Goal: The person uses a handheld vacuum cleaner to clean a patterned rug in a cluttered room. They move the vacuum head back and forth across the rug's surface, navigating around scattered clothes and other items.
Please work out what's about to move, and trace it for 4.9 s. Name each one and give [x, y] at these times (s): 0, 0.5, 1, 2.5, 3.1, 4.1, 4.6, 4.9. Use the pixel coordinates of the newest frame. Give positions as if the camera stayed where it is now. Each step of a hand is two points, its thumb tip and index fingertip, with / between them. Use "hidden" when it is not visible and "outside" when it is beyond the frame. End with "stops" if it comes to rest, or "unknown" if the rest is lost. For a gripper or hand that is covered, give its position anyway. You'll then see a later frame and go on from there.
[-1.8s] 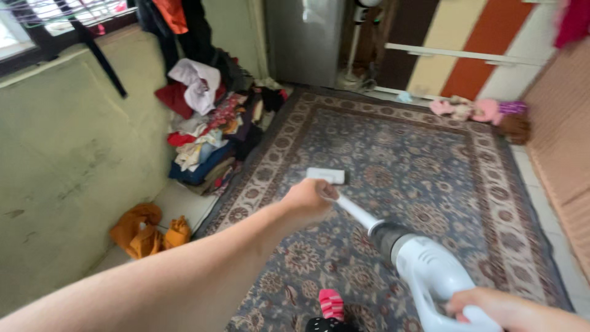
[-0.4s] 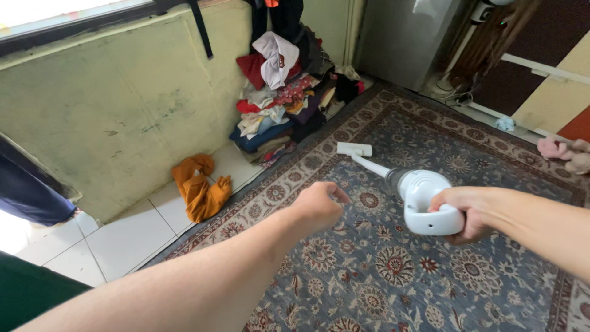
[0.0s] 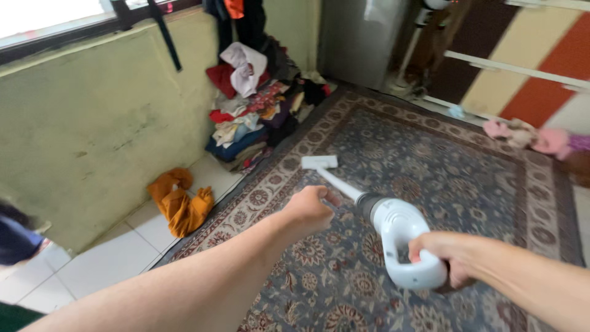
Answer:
white stick vacuum cleaner: [373, 208] outside outside outside outside [529, 190] [577, 267] outside
left hand: [322, 214]/[337, 205] outside outside outside [407, 294]/[422, 295] [465, 197]/[473, 192] [496, 222]/[506, 222] [507, 257]/[527, 259]
right hand: [413, 261]/[413, 259] outside outside outside outside [538, 209]/[542, 217] outside outside

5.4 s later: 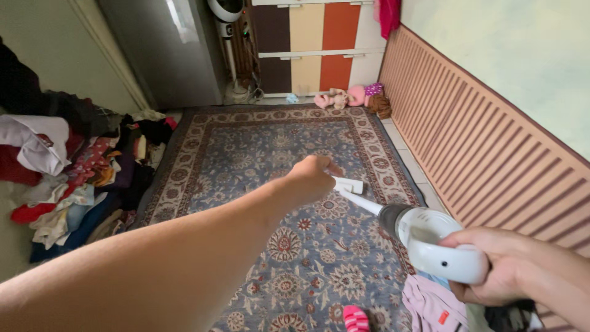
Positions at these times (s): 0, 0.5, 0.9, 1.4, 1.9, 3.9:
white stick vacuum cleaner: [398, 220] [395, 146] [387, 111] [403, 112] [401, 131] hidden
left hand: [326, 184]/[340, 176] [340, 128]/[348, 124] [345, 104]/[349, 101] [351, 102]/[358, 99] [349, 106]/[358, 104] [349, 65]/[354, 64]
right hand: [445, 245]/[450, 254] [418, 162]/[420, 166] [404, 115]/[407, 121] [438, 118]/[446, 127] [439, 140]/[443, 149] unknown

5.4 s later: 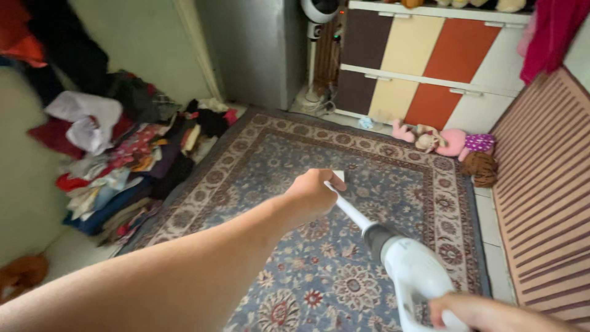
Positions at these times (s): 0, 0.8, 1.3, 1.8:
white stick vacuum cleaner: hidden hidden [314, 131] [286, 106]
left hand: [328, 197]/[341, 192] [252, 180]/[264, 172] [250, 118]/[260, 113] [227, 112]/[236, 106]

